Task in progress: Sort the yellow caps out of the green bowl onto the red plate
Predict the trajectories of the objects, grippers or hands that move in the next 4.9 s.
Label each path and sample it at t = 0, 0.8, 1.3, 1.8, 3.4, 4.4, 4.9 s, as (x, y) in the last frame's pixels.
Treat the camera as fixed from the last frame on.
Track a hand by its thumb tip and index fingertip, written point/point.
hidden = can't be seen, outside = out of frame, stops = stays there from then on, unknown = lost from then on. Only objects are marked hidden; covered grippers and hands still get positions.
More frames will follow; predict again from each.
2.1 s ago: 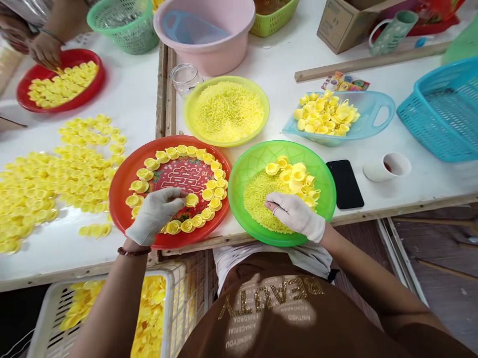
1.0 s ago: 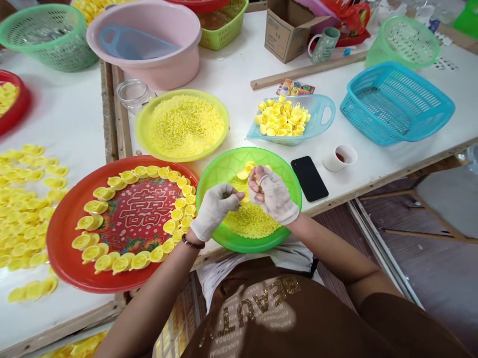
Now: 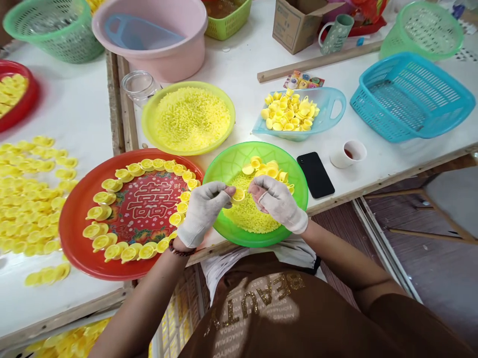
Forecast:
yellow plastic cap: (238, 195) (179, 186) stops
yellow plastic cap: hidden (247, 170) (248, 169) (251, 183) hidden (172, 179) (172, 179)
yellow plastic cap: hidden hidden hidden hidden (251, 167) (253, 189) (257, 200)
left hand: (236, 189)/(231, 197) (172, 184)/(170, 193) (243, 172)/(245, 171) (246, 180)/(248, 182) unknown
right hand: (251, 188)/(251, 194) (245, 216)/(246, 211) (241, 211)/(246, 214) (270, 157)/(267, 171) (242, 225)/(245, 217) (273, 154)/(265, 173) (275, 155)/(266, 174)

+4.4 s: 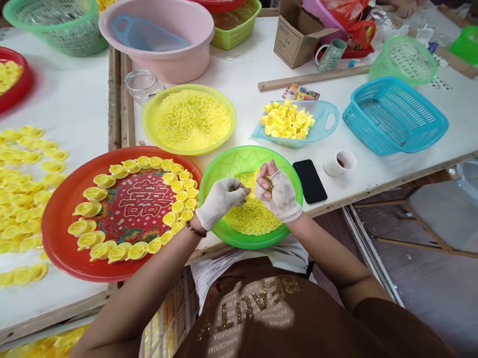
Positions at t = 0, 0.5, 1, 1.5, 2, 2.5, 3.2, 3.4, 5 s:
yellow plastic cap: (250, 191) (255, 201) (193, 181) (240, 194) (196, 181) (160, 171) stops
yellow plastic cap: hidden hidden hidden hidden hidden hidden (252, 184) (252, 195) hidden
left hand: (249, 190)/(243, 193) (254, 200)/(248, 203) (192, 177)/(190, 179) (241, 195)/(235, 196) (160, 177)/(160, 179) (169, 165)/(165, 167) (252, 182)/(247, 186) (256, 193)/(250, 198) (145, 169)/(149, 177)
right hand: (272, 158)/(263, 176) (274, 158)/(264, 177) (236, 212)/(243, 218) (240, 202)/(242, 190) (240, 208)/(235, 207) (236, 227)/(238, 222) (271, 160)/(267, 174) (268, 158)/(263, 175) (248, 195)/(250, 201)

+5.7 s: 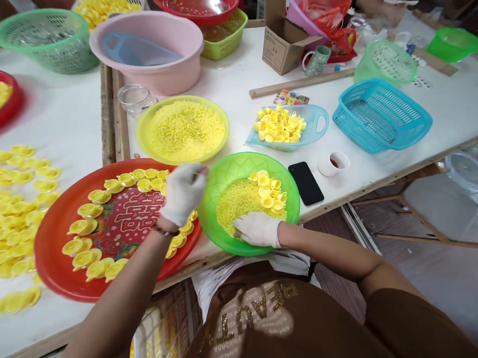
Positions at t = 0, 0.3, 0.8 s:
yellow plastic cap: hidden (253, 181) (251, 201)
left hand: (203, 172)/(204, 172) (249, 176)/(249, 179) (251, 200)/(245, 201)
right hand: (235, 234)/(239, 230) (239, 200)/(247, 208) (264, 162)/(261, 177)

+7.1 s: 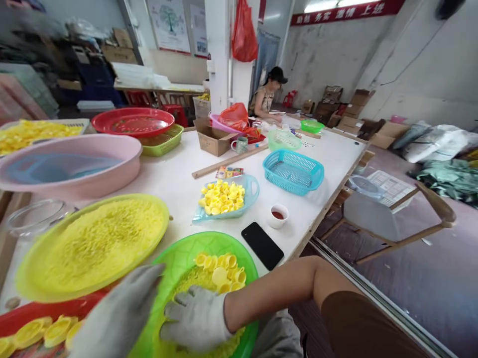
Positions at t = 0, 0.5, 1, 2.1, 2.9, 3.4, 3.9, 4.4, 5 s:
yellow plastic cap: (200, 260) (189, 269) (181, 318) (187, 313) (184, 322) (186, 318) (135, 343) outside outside
left hand: (151, 284)/(164, 272) (185, 267)/(180, 276) (182, 311)/(182, 319) (182, 311)/(175, 318) (182, 314)/(176, 328) (180, 315)/(176, 329) unknown
right hand: (172, 349)/(170, 336) outside (165, 314)/(161, 299) (195, 289)/(199, 295) (189, 312)/(189, 316) (188, 315)/(184, 317) (192, 320)/(187, 326) (194, 344)/(187, 349) outside

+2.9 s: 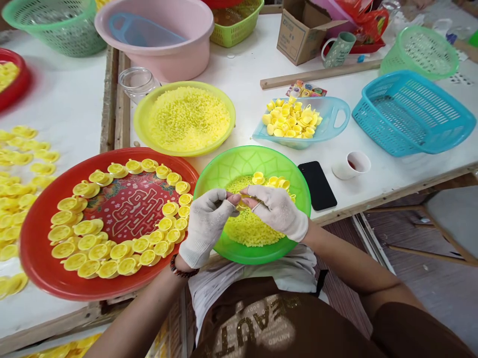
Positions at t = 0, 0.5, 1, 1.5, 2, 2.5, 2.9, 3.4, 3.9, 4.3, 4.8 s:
yellow plastic cap: (241, 203) (242, 201) (204, 198) (171, 195) stops
yellow plastic cap: hidden hidden (256, 179) (256, 179) (258, 179) (256, 205) (250, 201) (207, 185) (163, 186) stops
right hand: (246, 198)/(245, 201) (245, 200)/(240, 199) (246, 205)/(241, 207) (242, 220)/(235, 220) (232, 226)/(241, 228) (264, 159)/(262, 174) (267, 164)/(266, 177) (251, 195)/(252, 202) (239, 227)/(239, 225) (235, 237)/(238, 233) (232, 238)/(235, 232)

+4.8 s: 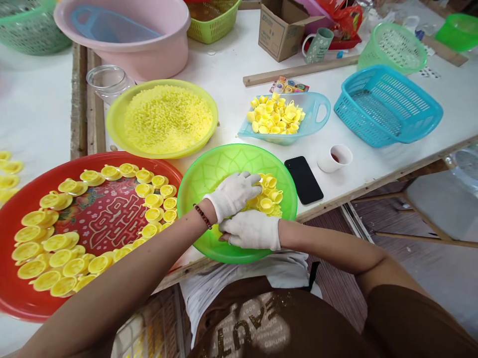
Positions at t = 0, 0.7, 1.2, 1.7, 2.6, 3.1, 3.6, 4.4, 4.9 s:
yellow plastic cap: hidden hidden (242, 202) (231, 200) (232, 204) (217, 203) (186, 197) (133, 185) (133, 185)
yellow plastic cap: hidden hidden hidden hidden hidden (232, 209) (232, 209) (238, 208) (242, 208)
left hand: (251, 192)/(256, 193) (241, 186)/(242, 189) (238, 205)/(240, 197) (223, 202)/(231, 198) (231, 203)/(234, 199) (214, 200)/(215, 202) unknown
right hand: (221, 240)/(224, 234) (227, 199)/(233, 205) (248, 156)/(251, 172) (235, 190)/(238, 195) (235, 190)/(238, 195) (236, 189)/(240, 192) (234, 233)/(236, 237) (228, 210)/(235, 218) (246, 164)/(247, 177)

